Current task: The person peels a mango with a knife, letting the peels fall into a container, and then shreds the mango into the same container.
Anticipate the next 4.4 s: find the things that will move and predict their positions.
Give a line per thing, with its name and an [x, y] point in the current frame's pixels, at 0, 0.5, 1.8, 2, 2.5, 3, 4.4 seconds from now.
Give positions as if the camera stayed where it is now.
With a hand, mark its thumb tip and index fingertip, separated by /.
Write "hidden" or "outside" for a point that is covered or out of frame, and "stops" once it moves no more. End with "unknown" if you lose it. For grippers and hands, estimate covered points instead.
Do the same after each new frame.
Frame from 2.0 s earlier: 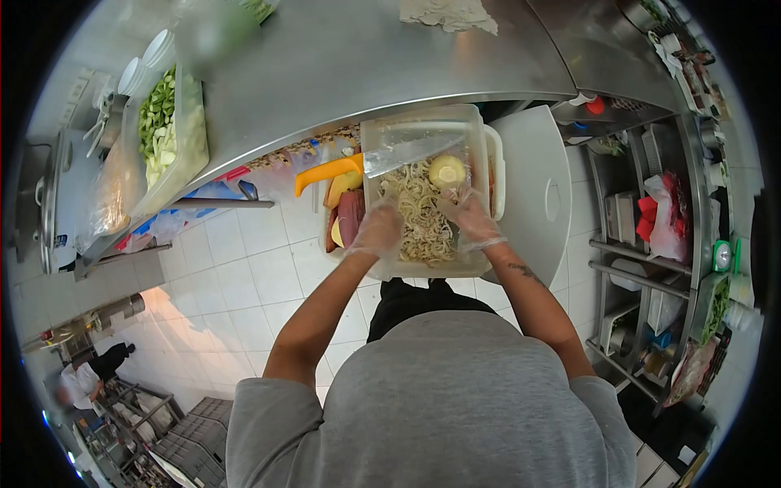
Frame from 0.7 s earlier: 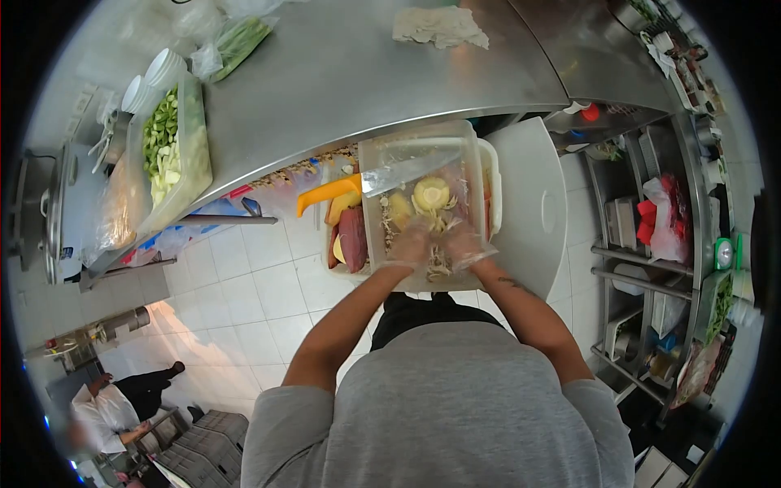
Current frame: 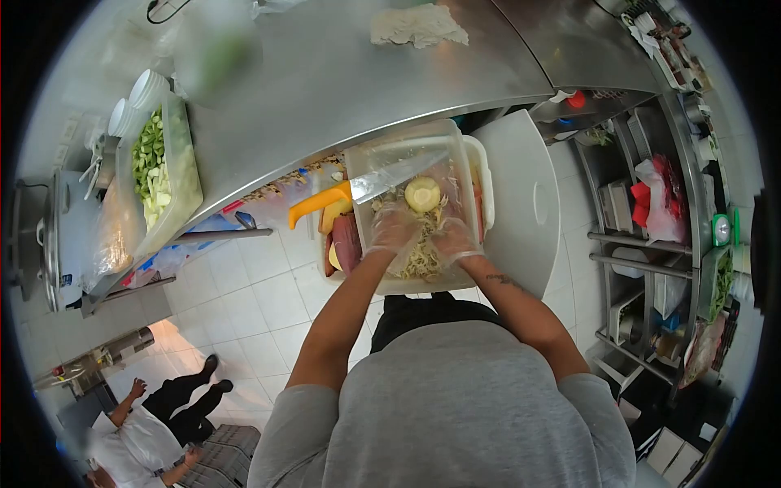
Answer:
left hand: [415, 217]/[406, 211] [397, 250]/[397, 247] [405, 222]/[400, 210] [412, 249]/[405, 233] [401, 227]/[400, 218] [396, 237]/[393, 219] [433, 242]/[424, 246]
right hand: [433, 236]/[431, 222] [431, 254]/[430, 234] [436, 245]/[437, 243] [438, 249]/[439, 245] [442, 231]/[437, 229] [438, 240]/[446, 234] [432, 255]/[434, 232]

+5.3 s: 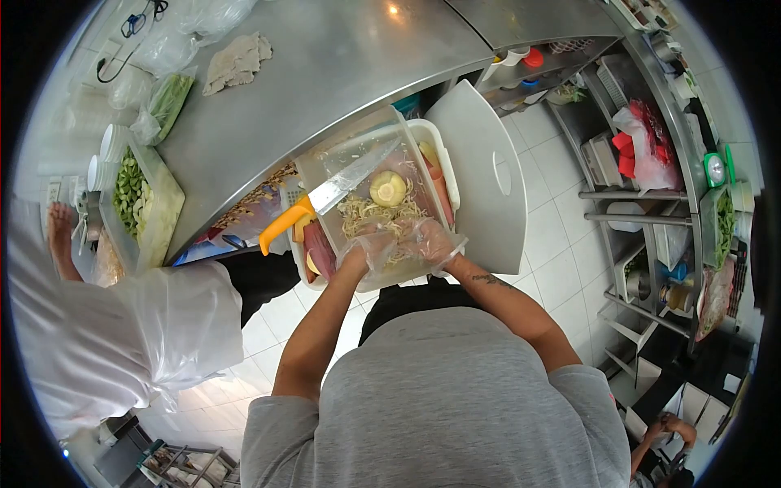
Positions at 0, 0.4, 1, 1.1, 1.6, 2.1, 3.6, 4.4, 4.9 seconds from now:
knife with orange handle: [327, 194] [327, 194] [327, 194] [327, 194] [327, 194] [327, 194] [333, 190] [340, 216] [343, 212]
peeled yellow mango: [387, 188] [387, 188] [387, 188] [387, 188] [387, 188] [387, 188] [387, 188] [380, 202] [370, 210]
pile of pale shreds: [384, 228] [385, 227] [384, 227] [383, 225] [383, 226] [389, 231] [377, 244] stops
left hand: [389, 235]/[390, 238] [389, 238]/[387, 232] [389, 245]/[386, 231] [388, 235]/[383, 225] [384, 255]/[380, 244] [372, 225]/[373, 212] [318, 208]/[316, 200] [320, 248]/[321, 230] [326, 256]/[320, 243]
right hand: [399, 247]/[396, 227] [400, 245]/[396, 225] [399, 239]/[401, 233] [400, 241]/[401, 235] [407, 235]/[410, 234] [403, 233]/[400, 212] [396, 213]/[404, 176] [382, 208]/[380, 188] [349, 235]/[339, 217]

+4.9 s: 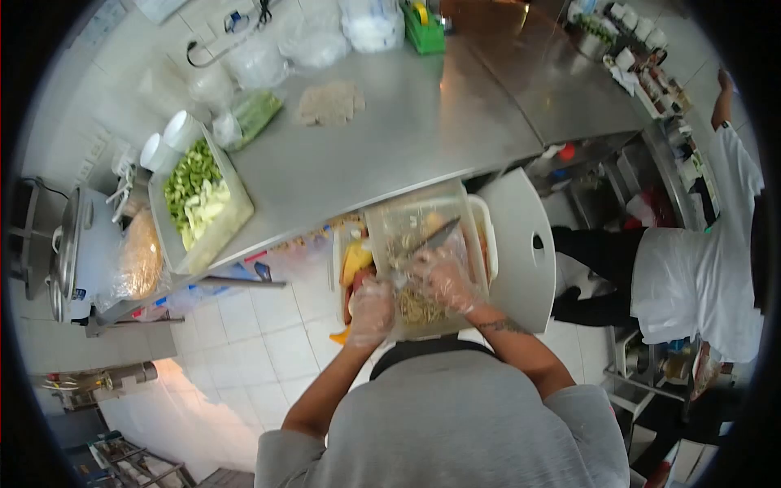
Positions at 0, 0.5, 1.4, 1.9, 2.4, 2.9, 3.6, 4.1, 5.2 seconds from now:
knife with orange handle: [405, 264] [386, 301] [396, 287] [408, 288] [423, 295] [416, 294] [409, 294] [422, 283] [430, 275]
peeled yellow mango: [431, 266] [433, 276] [436, 268] [435, 279] [440, 279] [433, 273] [432, 268] [441, 268] [448, 265]
left hand: [385, 299]/[383, 286] [358, 329]/[361, 318] [384, 319]/[386, 310] [395, 321]/[397, 299] [387, 335]/[397, 306] [382, 334]/[389, 307] [377, 335]/[383, 308] [390, 323]/[395, 308] [393, 322]/[400, 299]
right hand: [414, 283]/[407, 266] [443, 245]/[441, 239] [439, 266]/[431, 259] [446, 276]/[437, 266] [439, 301]/[428, 269] [429, 298]/[426, 256] [431, 292]/[427, 249] [432, 293]/[432, 251] [441, 292]/[447, 241]

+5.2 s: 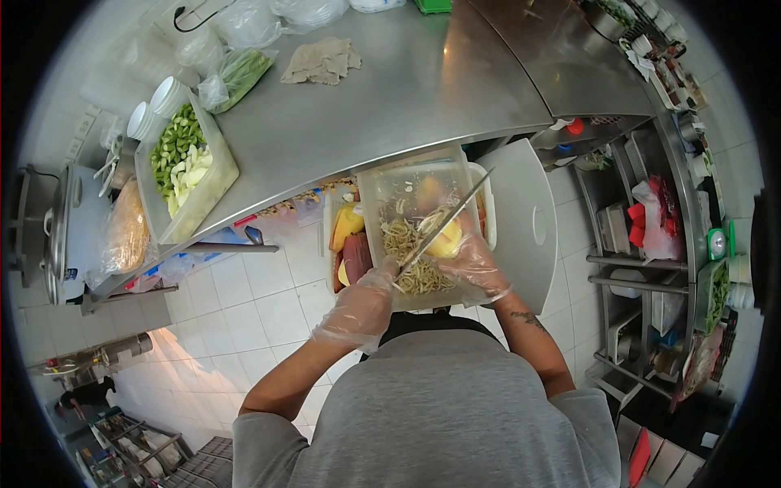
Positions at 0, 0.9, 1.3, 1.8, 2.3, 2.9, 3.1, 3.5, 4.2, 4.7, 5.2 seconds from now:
knife with orange handle: [422, 245] [429, 237] [427, 223] [423, 214] [423, 219] [488, 217] [506, 223] [464, 214] [437, 244] [432, 254] [430, 251]
peeled yellow mango: [443, 235] [437, 239] [443, 229] [445, 245] [450, 233] [444, 221] [443, 226] [480, 233] [474, 230] [464, 229] [455, 230]
left hand: [380, 296]/[389, 270] [401, 278]/[404, 264] [406, 271]/[408, 243] [405, 268]/[406, 235] [417, 272]/[417, 254] [477, 271]/[480, 244] [480, 276]/[486, 251] [439, 261]/[436, 248] [399, 292]/[404, 271] [397, 294]/[402, 276] [397, 292]/[400, 278]
right hand: [434, 264]/[443, 209] [429, 266]/[432, 219] [449, 251]/[447, 208] [461, 226]/[447, 220] [482, 221]/[456, 211] [465, 212]/[466, 199] [468, 221]/[466, 204] [492, 235]/[475, 213] [504, 215]/[480, 207] [491, 209]/[470, 205] [479, 208]/[462, 207]

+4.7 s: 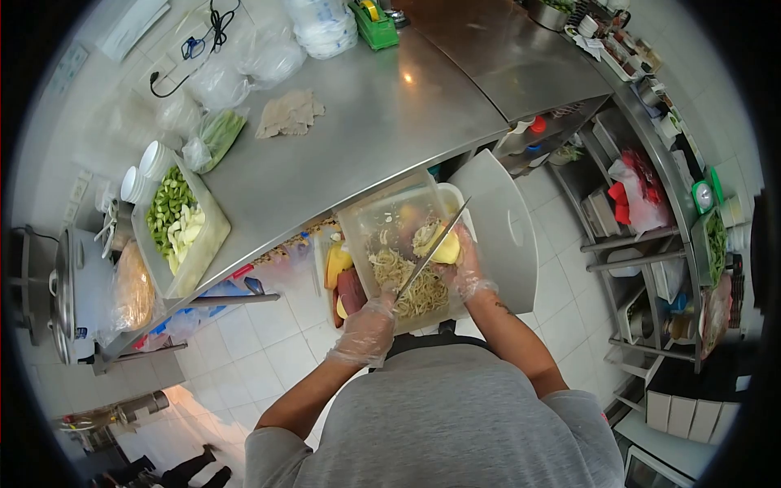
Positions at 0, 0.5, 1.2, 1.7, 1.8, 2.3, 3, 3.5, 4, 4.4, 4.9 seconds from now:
knife with orange handle: [414, 273] [411, 271] [421, 248] [402, 253] [402, 255] [424, 258] [428, 266] [432, 252] [388, 261] [414, 241] [423, 231]
peeled yellow mango: [441, 245] [433, 248] [438, 248] [445, 240] [455, 239] [454, 269] [469, 266] [466, 257] [449, 239] [437, 252] [444, 252]
left hand: [387, 315]/[390, 298] [388, 314]/[389, 301] [409, 287]/[404, 269] [388, 295]/[387, 260] [384, 296]/[386, 259] [414, 293]/[401, 261] [341, 240]/[333, 236] [412, 283]/[402, 262] [388, 283]/[384, 262] [418, 273]/[410, 257] [429, 276]/[423, 266]
right hand: [462, 222]/[443, 222] [451, 223]/[435, 226] [452, 223]/[429, 229] [465, 216]/[445, 219] [474, 216]/[453, 217] [449, 232]/[428, 237] [464, 234]/[455, 241] [466, 223]/[456, 231] [468, 208]/[440, 214] [452, 231]/[437, 231] [458, 235]/[448, 228]

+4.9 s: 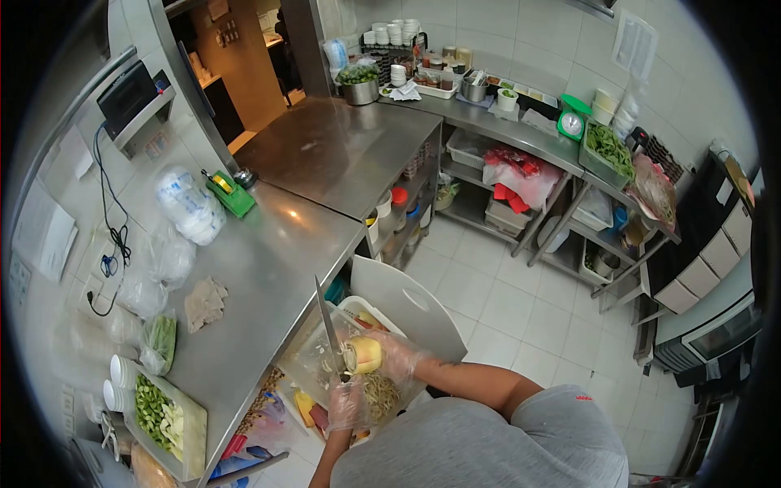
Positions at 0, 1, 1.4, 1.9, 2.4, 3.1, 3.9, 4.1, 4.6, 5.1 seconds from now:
knife with orange handle: [336, 350] [341, 374] [343, 382] [348, 365] [350, 373] [346, 382] [346, 371] [342, 373] [334, 379] [329, 381]
peeled yellow mango: [362, 355] [351, 346] [353, 349] [359, 356] [363, 355] [360, 352] [362, 362] [356, 364] [344, 359] [343, 362]
left hand: [360, 380]/[354, 374] [346, 413]/[336, 396] [345, 415]/[342, 406] [354, 402]/[352, 396] [356, 404]/[352, 399] [351, 416]/[347, 405] [354, 408]/[351, 402] [348, 403]/[345, 394] [344, 404]/[334, 393] [336, 410]/[331, 401]
right hand: [363, 337]/[355, 336] [350, 329]/[342, 331] [350, 332]/[345, 331] [354, 338]/[349, 341] [358, 336]/[354, 339] [355, 331]/[352, 335] [352, 342]/[348, 350] [349, 343]/[344, 348] [343, 344]/[336, 346] [340, 346]/[335, 353]

